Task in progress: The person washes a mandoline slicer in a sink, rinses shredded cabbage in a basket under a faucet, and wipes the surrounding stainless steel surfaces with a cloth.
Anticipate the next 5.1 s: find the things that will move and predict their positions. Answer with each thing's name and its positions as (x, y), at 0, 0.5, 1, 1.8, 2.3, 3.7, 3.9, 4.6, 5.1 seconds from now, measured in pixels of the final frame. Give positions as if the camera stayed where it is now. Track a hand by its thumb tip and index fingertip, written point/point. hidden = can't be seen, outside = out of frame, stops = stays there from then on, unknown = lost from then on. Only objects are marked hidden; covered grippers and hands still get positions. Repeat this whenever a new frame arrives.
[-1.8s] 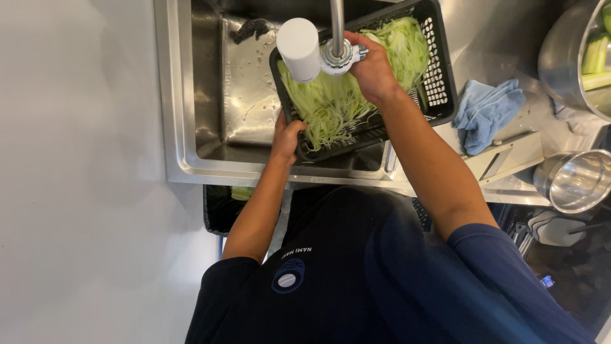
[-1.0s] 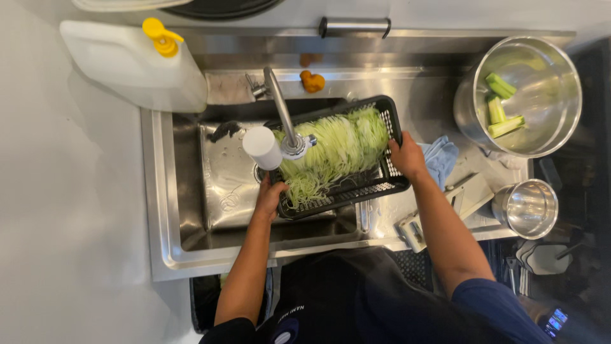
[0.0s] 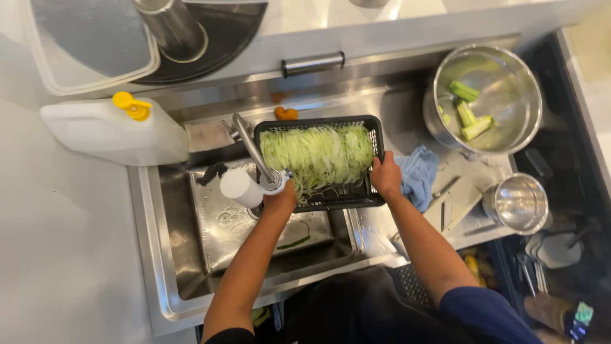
black basket of shredded vegetables: (320, 163) (317, 163) (319, 166) (324, 182) (283, 201) (270, 207) (263, 223) (291, 170) (293, 165)
left hand: (287, 174)/(283, 170) (286, 172)/(283, 173) (277, 196)/(274, 193) (278, 198)/(274, 189) (241, 235)/(237, 224) (240, 251)/(229, 237) (235, 267)/(223, 254) (253, 217)/(248, 205) (253, 211)/(247, 196)
right hand: (375, 157)/(383, 155) (372, 157)/(381, 156) (373, 156)/(382, 154) (373, 160)/(379, 156) (329, 176)/(334, 170) (279, 182)/(278, 182) (288, 177)/(287, 178) (275, 178)/(266, 177) (274, 206)/(269, 203)

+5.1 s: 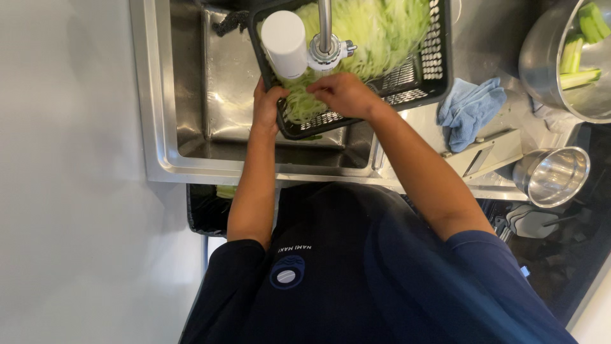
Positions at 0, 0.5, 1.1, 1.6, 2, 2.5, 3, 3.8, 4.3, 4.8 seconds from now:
black basket of shredded vegetables: (351, 53) (321, 85) (326, 92) (319, 88) (323, 89) (404, 71) (465, 39) (493, 17) stops
blue cloth: (471, 111) (471, 111) (485, 110) outside (495, 49) (543, 120) (543, 120) (556, 96) (513, 98) (384, 95)
left hand: (284, 91)/(282, 69) (264, 128)/(257, 105) (255, 146)/(247, 125) (247, 149)/(239, 128) (248, 147)/(241, 126) (284, 120)/(281, 100) (357, 64)/(352, 47) (298, 71)/(297, 67) outside outside
right hand: (315, 94)/(309, 89) (348, 55)/(361, 29) (451, 118)/(483, 108) (428, 3)/outside (466, 79)/(475, 57) (455, 104)/(445, 93) (484, 97)/(477, 93) (423, 122)/(451, 108) (391, 143)/(395, 129) (322, 95)/(315, 86)

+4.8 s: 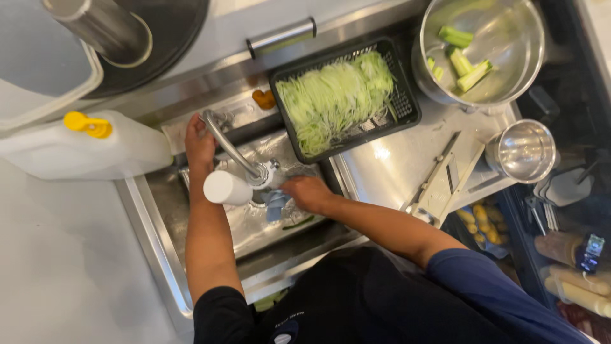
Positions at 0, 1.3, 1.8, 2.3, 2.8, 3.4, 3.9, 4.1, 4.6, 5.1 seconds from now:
blue cloth: (277, 202) (260, 211) (293, 209) (286, 214) (285, 217) (282, 212) (286, 214) (312, 198) (507, 198) (559, 175)
cream mandoline slicer: (446, 178) (446, 178) (446, 178) (446, 178) (446, 178) (446, 178) (446, 178) (446, 178) (446, 178) (416, 174)
left hand: (213, 127)/(200, 116) (247, 201)/(248, 195) (272, 197)/(274, 192) (262, 205)/(257, 201) (283, 195)/(273, 201) (280, 191)/(272, 195) (276, 188)/(270, 199) (288, 171)/(285, 172) (400, 204)/(391, 185) (348, 195)/(353, 187)
right hand: (289, 193)/(281, 190) (283, 192)/(280, 192) (280, 180)/(278, 183) (276, 189)/(269, 188) (286, 231)/(283, 218) (287, 220)/(282, 202) (293, 223)/(283, 197) (299, 208)/(293, 178) (451, 195)/(471, 187) (463, 188)/(480, 176)

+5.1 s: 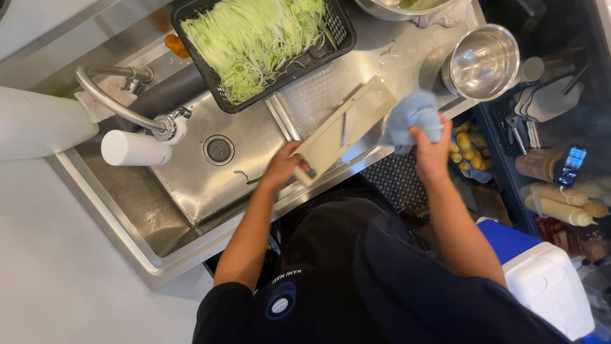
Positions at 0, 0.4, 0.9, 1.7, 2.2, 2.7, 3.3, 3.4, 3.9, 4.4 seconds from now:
blue cloth: (413, 120) (404, 82) (267, 132) (327, 155) (249, 265) (114, 339) (170, 275) (228, 253) (373, 199) (394, 161)
cream mandoline slicer: (344, 128) (262, 185) (224, 212) (218, 224) (161, 308) outside outside (194, 325) (289, 158) (288, 73)
left hand: (299, 157)/(305, 148) (223, 227)/(228, 213) (211, 269)/(210, 256) (210, 262)/(209, 252) (207, 330)/(198, 324) outside outside outside (265, 200)/(264, 190) (247, 123)/(251, 111)
right hand: (413, 130)/(431, 114) (392, 92)/(418, 71) (277, 145)/(271, 127) (340, 159)/(341, 137) (287, 255)/(263, 249) (147, 306)/(124, 318) (207, 244)/(195, 222) (260, 227)/(251, 205) (372, 207)/(386, 187) (370, 176)/(370, 164)

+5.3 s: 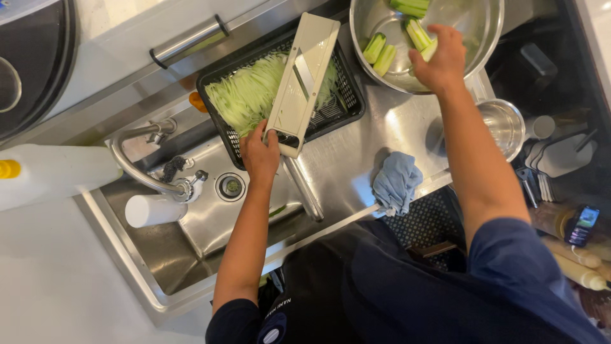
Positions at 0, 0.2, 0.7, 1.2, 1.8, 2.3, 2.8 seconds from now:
bunch of three peeled cucumber pieces: (423, 40) (423, 40) (414, 43) (407, 44) (349, 174) (333, 153) (333, 153)
bunch of green cucumber pieces: (410, 7) (410, 7) (410, 7) (410, 7) (410, 7) (410, 7) (391, 40)
left hand: (272, 133)/(265, 122) (264, 144)/(258, 132) (261, 188)/(261, 181) (250, 212)/(251, 204) (318, 203)/(308, 182) (334, 176)/(314, 142) (326, 190)/(306, 159)
right hand: (412, 55)/(431, 27) (384, 64)/(409, 27) (389, 70)/(394, 28) (398, 57)/(401, 26) (360, 204)/(343, 187) (364, 126)/(358, 106) (388, 62)/(396, 23)

